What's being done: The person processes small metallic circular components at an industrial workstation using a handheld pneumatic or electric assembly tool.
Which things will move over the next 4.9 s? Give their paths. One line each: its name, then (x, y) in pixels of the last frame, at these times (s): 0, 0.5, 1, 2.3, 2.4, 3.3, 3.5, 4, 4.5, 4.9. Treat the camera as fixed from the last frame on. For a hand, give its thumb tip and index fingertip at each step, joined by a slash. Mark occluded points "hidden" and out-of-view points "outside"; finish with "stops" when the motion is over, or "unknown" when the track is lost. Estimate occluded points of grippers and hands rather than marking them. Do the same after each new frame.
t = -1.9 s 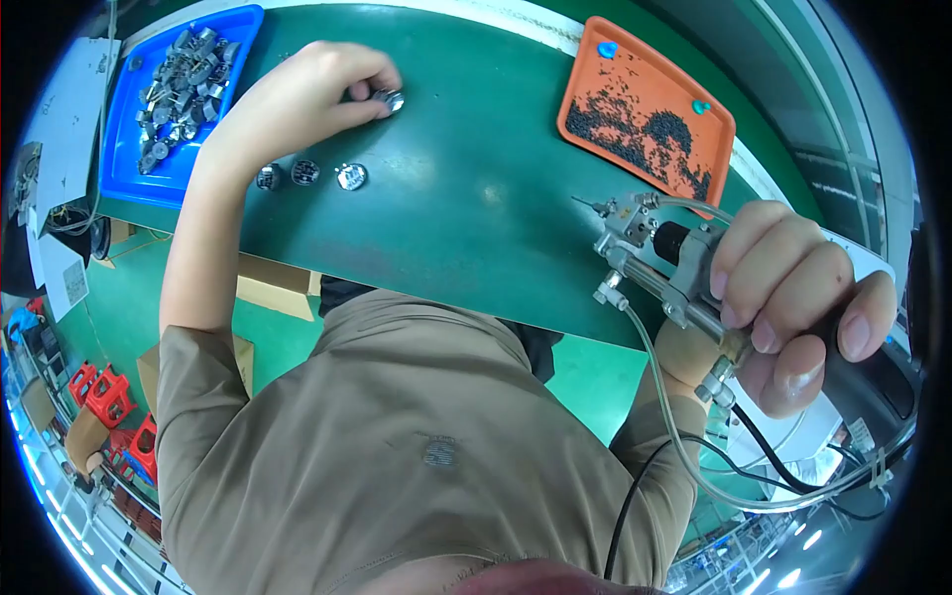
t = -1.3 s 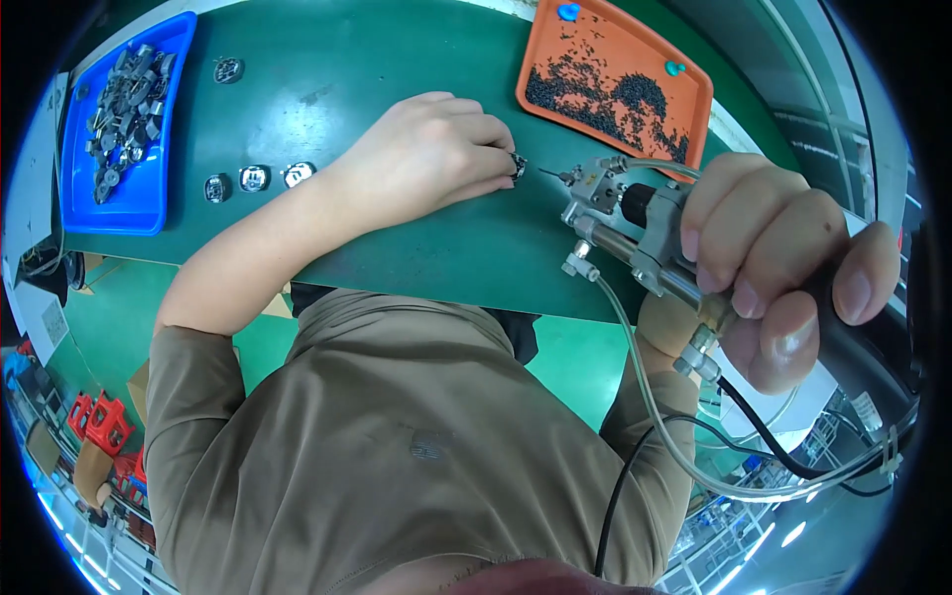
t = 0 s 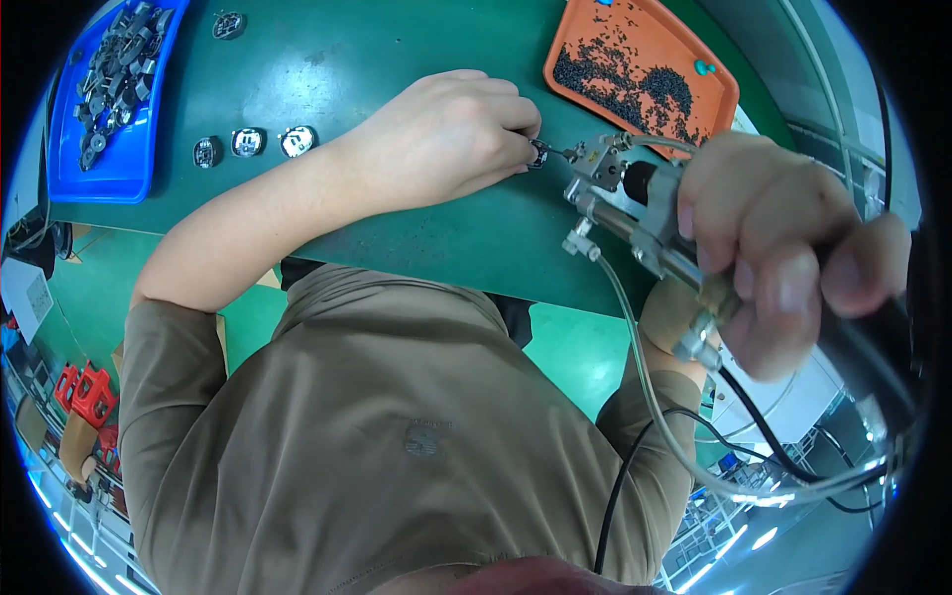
pneumatic screwdriver with hoses: (668, 211) (763, 280) (725, 254) (657, 225) (661, 242) (790, 328) (795, 328) (767, 285) (748, 310) (796, 350)
small round metal component: hidden hidden hidden hidden hidden outside outside outside (522, 11) (519, 61)
left hand: (508, 171)/(515, 157) (511, 174)/(519, 160) (512, 173)/(523, 158) (506, 166)/(522, 154) (512, 171)/(527, 159) outside outside outside (579, 198)/(596, 171) (614, 104)/(642, 80)
right hand: (777, 292)/(844, 284) (857, 414)/(903, 385) (832, 347)/(880, 318) (783, 370)/(849, 335) (759, 385)/(825, 361) (814, 422)/(879, 397) (832, 421)/(888, 387) unknown

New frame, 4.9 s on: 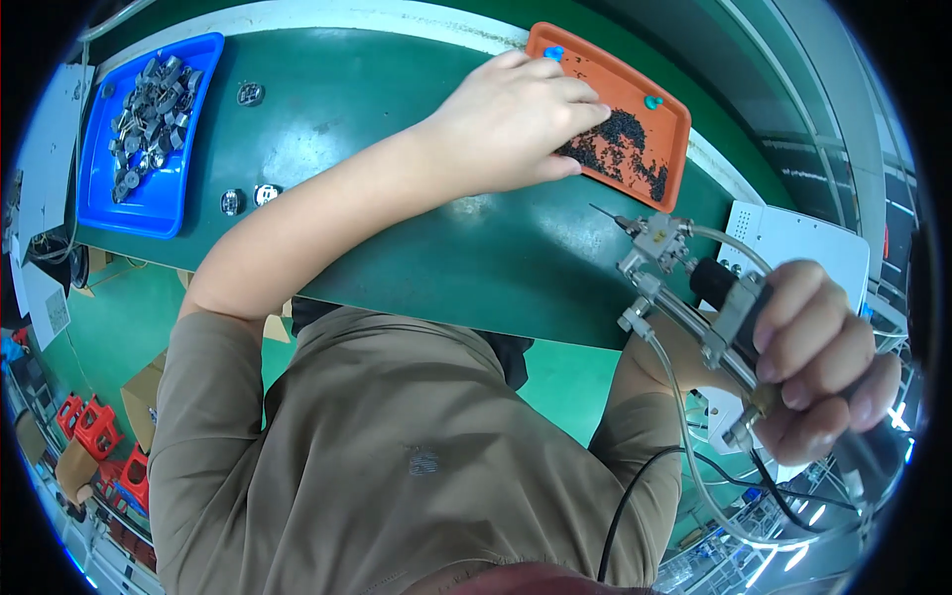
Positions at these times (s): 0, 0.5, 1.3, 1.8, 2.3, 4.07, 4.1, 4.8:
pneumatic screwdriver with hoses: (739, 314) (664, 241) (579, 213) (575, 214) (579, 220) (572, 206) (600, 223) (582, 241)
small round metal component: (478, 119) (478, 177) (496, 198) (496, 198) (495, 197) (493, 197) (496, 199) (502, 200)
left hand: (568, 144)/(589, 118) (459, 199)/(467, 186) (478, 217)/(486, 202) (475, 216)/(485, 202) (476, 216)/(484, 202) (479, 216)/(488, 204) (479, 217)/(489, 205) (487, 216)/(495, 202)
right hand: (825, 445)/(855, 421) (771, 333)/(835, 279) (700, 306)/(738, 245) (702, 319)/(737, 257) (697, 321)/(731, 275) (704, 267)/(752, 203) (729, 307)/(776, 242) (722, 358)/(754, 284)

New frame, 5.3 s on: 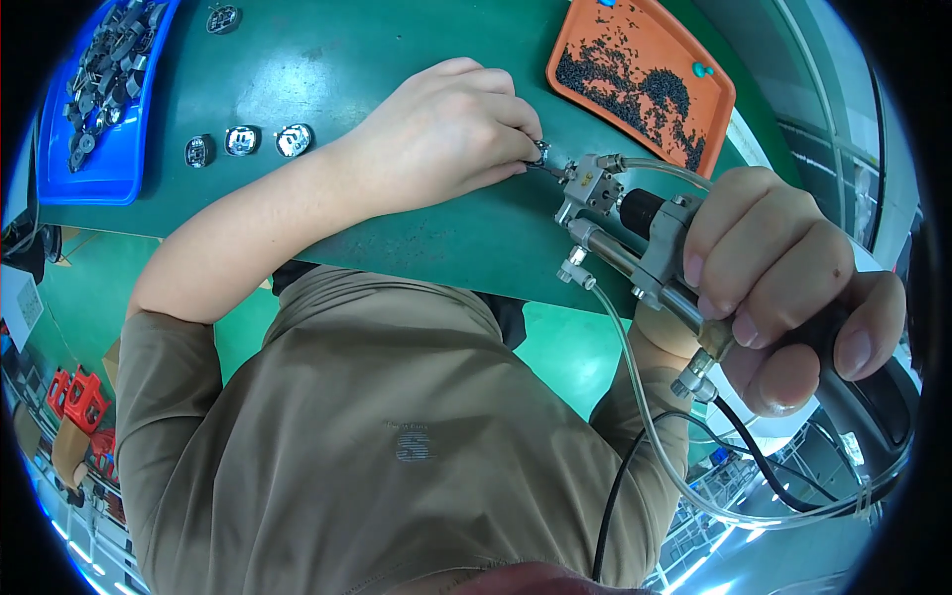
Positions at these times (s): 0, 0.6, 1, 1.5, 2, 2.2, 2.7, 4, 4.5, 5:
pneumatic screwdriver with hoses: (669, 242) (669, 247) (659, 240) (755, 298) (823, 314) (824, 305) (830, 309) (715, 219) (702, 225) (695, 216)
small round metal component: hidden hidden hidden hidden hidden hidden outside (540, 151) stops
right hand: (785, 422)/(851, 370) (775, 422)/(838, 361) (758, 414)/(819, 372) (834, 462)/(893, 435) (826, 426)/(895, 387) (822, 416)/(893, 372) unknown

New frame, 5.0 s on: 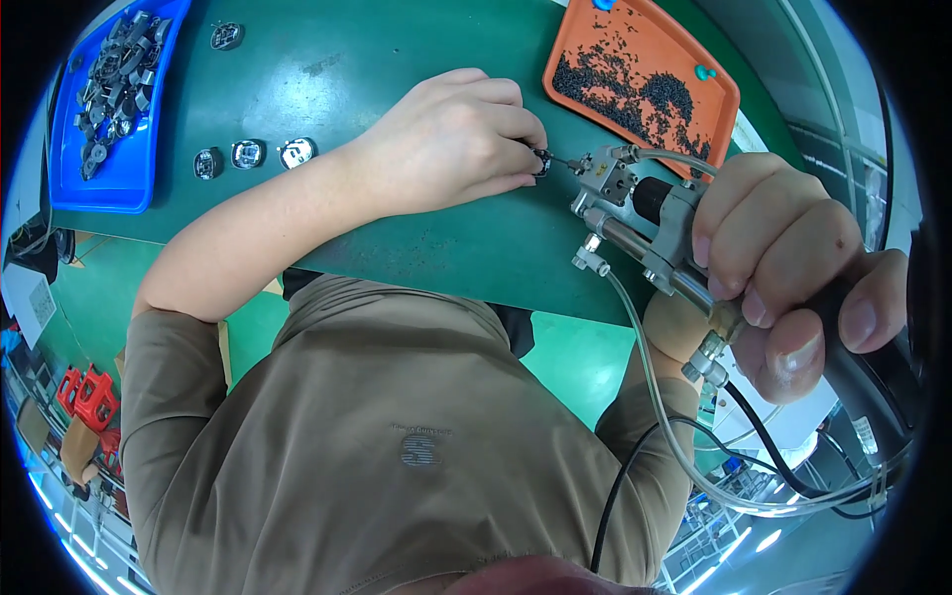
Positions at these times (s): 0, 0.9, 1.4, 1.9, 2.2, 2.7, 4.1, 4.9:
pneumatic screwdriver with hoses: (680, 228) (709, 272) (667, 251) (667, 244) (657, 244) (789, 351) (737, 263) (689, 231)
left hand: (516, 180)/(524, 166) (518, 175)/(527, 159) (520, 177)/(529, 161) (519, 175)/(531, 160) (523, 175)/(531, 161) (293, 35)/(294, 33) (518, 182)/(535, 164) (508, 179)/(524, 166)
right hand: (798, 376)/(867, 361) (820, 431)/(873, 384) (786, 404)/(848, 360) (786, 408)/(849, 365) (769, 430)/(837, 391) (836, 483)/(881, 438) (830, 410)/(898, 370) (810, 375)/(864, 335)

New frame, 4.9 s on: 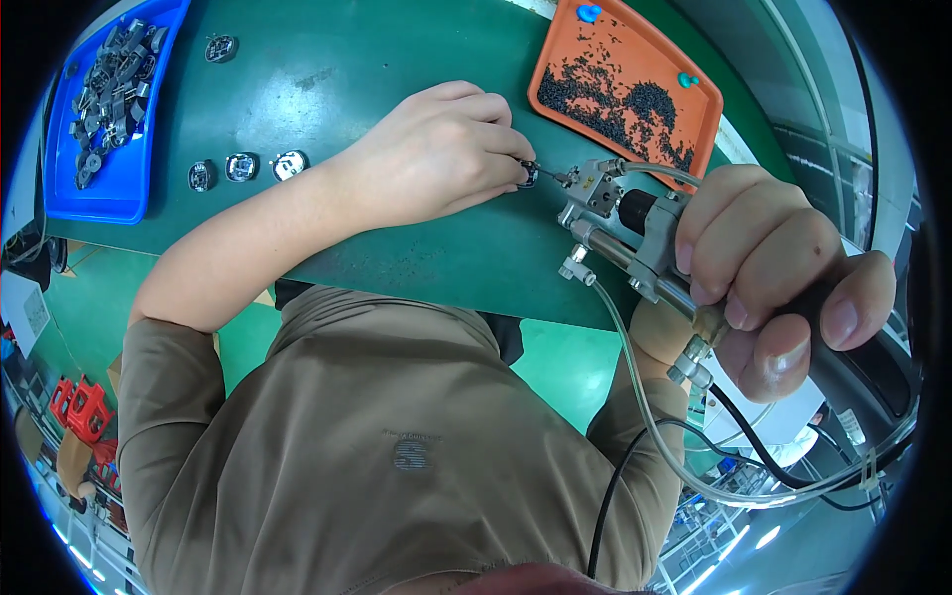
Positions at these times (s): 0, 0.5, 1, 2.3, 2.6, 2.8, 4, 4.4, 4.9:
pneumatic screwdriver with hoses: (665, 238) (678, 254) (701, 263) (743, 283) (714, 259) (699, 256) (694, 301) (660, 261) (655, 255)
left hand: (496, 187)/(511, 174) (501, 191)/(514, 175) (502, 183)/(516, 169) (499, 189)/(513, 179) (497, 188)/(516, 174) (498, 192)/(517, 176) (514, 203)/(522, 182) (499, 193)/(513, 176) (505, 185)/(519, 172)
right hand: (784, 368)/(836, 329) (777, 341)/(855, 323) (821, 397)/(876, 365) (819, 399)/(882, 363) (816, 405)/(871, 352) (799, 416)/(859, 370) (776, 485)/(827, 448) (767, 431)/(826, 373) (774, 429)/(829, 367)

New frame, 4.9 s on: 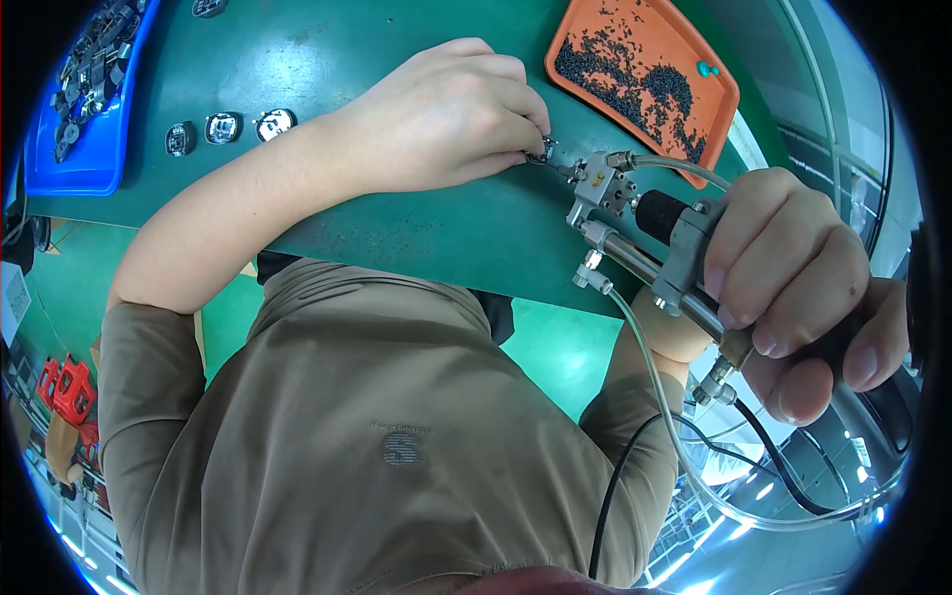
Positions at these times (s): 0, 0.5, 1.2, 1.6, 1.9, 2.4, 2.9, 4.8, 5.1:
pneumatic screwdriver with hoses: (692, 248) (680, 247) (789, 333) (764, 292) (762, 264) (711, 258) (690, 241) (758, 280) (721, 234)
left hand: (512, 157)/(527, 145) (510, 158)/(525, 146) (586, 118)/(632, 71) (513, 169)/(528, 153) (511, 161)/(525, 151) (512, 162)/(526, 147) (514, 159)/(525, 143) (518, 156)/(523, 144) (511, 160)/(517, 142)
right hand: (797, 444)/(859, 389) (783, 442)/(846, 387) (829, 503)/(871, 466) (822, 453)/(874, 392) (856, 411)/(902, 373) (812, 412)/(874, 403) (788, 392)/(848, 372) (823, 416)/(887, 399) (809, 364)/(878, 356)

